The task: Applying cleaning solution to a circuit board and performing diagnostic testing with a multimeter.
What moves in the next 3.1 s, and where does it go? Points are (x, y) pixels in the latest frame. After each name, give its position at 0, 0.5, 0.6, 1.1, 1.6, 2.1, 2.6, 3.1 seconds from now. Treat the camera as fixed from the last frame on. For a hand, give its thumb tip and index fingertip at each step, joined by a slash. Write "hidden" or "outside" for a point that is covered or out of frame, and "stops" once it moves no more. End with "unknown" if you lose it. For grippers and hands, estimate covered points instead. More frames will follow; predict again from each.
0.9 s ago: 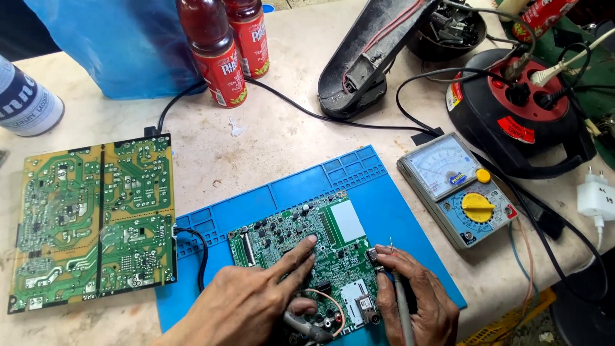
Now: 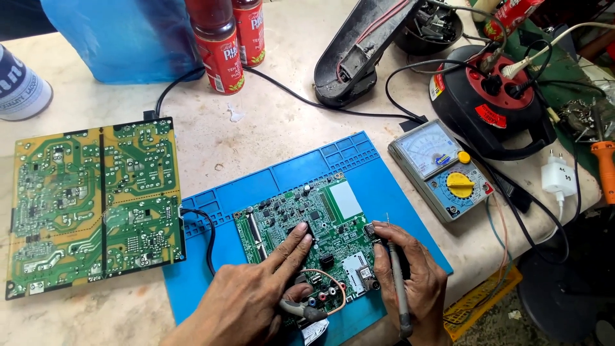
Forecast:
grey-black multimeter probe with orange lead: (296, 309) (254, 291) (181, 264) (193, 282) (218, 256) (219, 256) stops
red multimeter probe with teal lead: (398, 281) (401, 278) (403, 277) (444, 264) (430, 244) (414, 245) (402, 251) (410, 249)
left hand: (308, 289)/(311, 235) (277, 268)/(294, 230) (221, 239)/(254, 211) (238, 269)/(241, 254) (246, 282)/(249, 280) (247, 283)/(253, 278) (252, 282)/(253, 276) (252, 281)/(254, 276)
right hand: (377, 248)/(378, 227) (381, 246)/(384, 225) (385, 245)/(388, 223) (419, 233)/(416, 209) (397, 218)/(387, 206) (378, 221)/(370, 211) (370, 228)/(367, 214) (374, 225)/(366, 223)

